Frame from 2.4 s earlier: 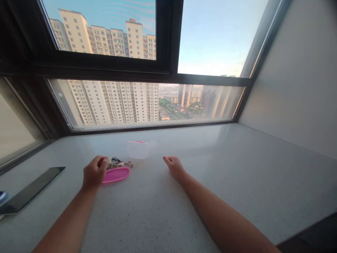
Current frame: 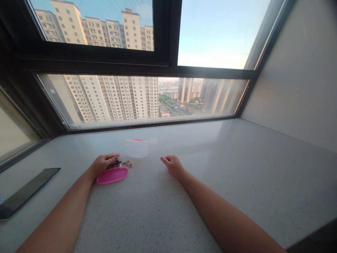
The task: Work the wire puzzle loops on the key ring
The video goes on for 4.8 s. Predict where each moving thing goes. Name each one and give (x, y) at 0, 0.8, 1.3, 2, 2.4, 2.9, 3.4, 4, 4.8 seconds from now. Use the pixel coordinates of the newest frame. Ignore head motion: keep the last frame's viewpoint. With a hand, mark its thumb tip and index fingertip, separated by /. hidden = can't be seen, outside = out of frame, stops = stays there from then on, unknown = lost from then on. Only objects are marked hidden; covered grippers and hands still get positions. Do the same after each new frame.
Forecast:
pink oval lid: (113, 176) (117, 178) (122, 183) (126, 188) (129, 193) (126, 194) (142, 200) stops
bunny-shaped wire clip: (127, 164) (128, 164) hidden hidden (142, 178) (142, 178) (142, 178) (142, 178) (151, 174)
bunch of black and cream hair clips: (115, 164) (120, 166) (126, 168) (138, 170) (137, 175) (138, 174) (142, 174) (147, 178) (146, 179)
left hand: (119, 157)/(120, 155) (122, 160)/(123, 158) (121, 159)/(125, 158) (137, 168)/(141, 166) (129, 161)/(133, 159) (137, 162)/(141, 162) (141, 166)/(145, 168) (147, 168)/(152, 169) (150, 185)/(152, 164)
right hand: (162, 158)/(170, 163) (162, 158)/(169, 163) (162, 159)/(169, 165) (162, 159)/(169, 165) (158, 164)/(163, 168) (143, 208)/(139, 197) (149, 182)/(148, 177) (155, 165)/(153, 164) (160, 171)/(158, 170)

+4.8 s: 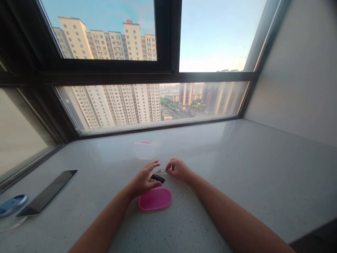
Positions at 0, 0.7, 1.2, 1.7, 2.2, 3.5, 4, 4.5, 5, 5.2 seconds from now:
clear plastic container: (145, 150) (145, 150) (156, 155) stops
bunny-shaped wire clip: (163, 171) (164, 166) (163, 164) (160, 166) (162, 167) (161, 166) (161, 167) (161, 166) (158, 163) (156, 168)
bunny-shaped wire clip: hidden (150, 184) (150, 184) (150, 184) (150, 184) (150, 177) (145, 167) (147, 168) (147, 167) (150, 167)
left hand: (160, 184)/(161, 165) (145, 156)/(145, 152) (155, 163)/(158, 161) (153, 164)/(156, 161) (149, 176)/(150, 178) (148, 175)/(151, 177) (144, 168)/(146, 170) (152, 173)/(146, 166) (153, 173)/(153, 170) (154, 173)/(156, 171)
right hand: (168, 171)/(166, 171) (163, 175)/(162, 171) (164, 175)/(162, 170) (165, 175)/(163, 174) (166, 171)/(165, 171) (166, 166)/(166, 169) (164, 169)/(163, 169) (165, 163)/(164, 166) (161, 169)/(159, 166) (155, 180)/(155, 179)

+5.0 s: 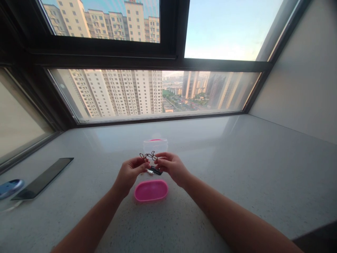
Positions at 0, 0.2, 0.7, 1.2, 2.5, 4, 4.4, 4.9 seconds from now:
bunny-shaped wire clip: (153, 157) (151, 162) (158, 154) (156, 156) (158, 157) (157, 157) (157, 158) (159, 160)
right hand: (158, 161)/(156, 158) (152, 172)/(152, 171) (157, 162)/(156, 161) (155, 164)/(155, 163) (157, 164)/(157, 157) (156, 164)/(157, 156) (154, 166)/(156, 156) (155, 169)/(155, 159)

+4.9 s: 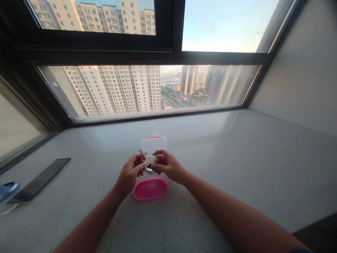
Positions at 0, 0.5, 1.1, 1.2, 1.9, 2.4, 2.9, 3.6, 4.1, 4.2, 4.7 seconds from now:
left hand: (146, 164)/(146, 161) (146, 164)/(147, 164) (145, 160)/(146, 159) (144, 160)/(145, 159) (144, 160)/(146, 158) (143, 162)/(147, 162) (142, 161)/(143, 152) (141, 159)/(143, 157) (140, 160)/(142, 155) stops
right hand: (154, 167)/(154, 156) (152, 168)/(151, 165) (153, 165)/(153, 162) (153, 165)/(153, 162) (154, 165)/(152, 159) (156, 163)/(154, 162) (158, 161)/(154, 151) (157, 161)/(156, 155) (157, 161)/(155, 151) (157, 161)/(155, 148) (158, 161)/(155, 147)

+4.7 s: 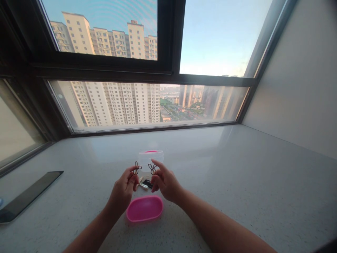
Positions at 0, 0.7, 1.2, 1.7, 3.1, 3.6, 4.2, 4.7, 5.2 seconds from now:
bunny-shaped wire clip: (152, 169) (154, 168) (154, 171) (153, 173) (149, 175) (145, 177) (149, 178) stops
bunny-shaped wire clip: (137, 168) (134, 172) (141, 176) (135, 170) (141, 169) (144, 171) (146, 174) (148, 177) (147, 177)
left hand: (137, 176)/(139, 169) (138, 176)/(138, 177) (141, 179)/(141, 179) (138, 175)/(139, 176) (142, 179)/(144, 182) (147, 183)/(148, 188) (148, 185)/(149, 187) (147, 188)/(147, 194) (148, 188)/(147, 196)
right hand: (154, 177)/(152, 162) (155, 177)/(154, 165) (152, 180)/(153, 178) (153, 180)/(151, 178) (150, 184)/(152, 192) (149, 186)/(147, 196) (147, 190)/(145, 198) (147, 192)/(142, 201) (147, 193)/(141, 200)

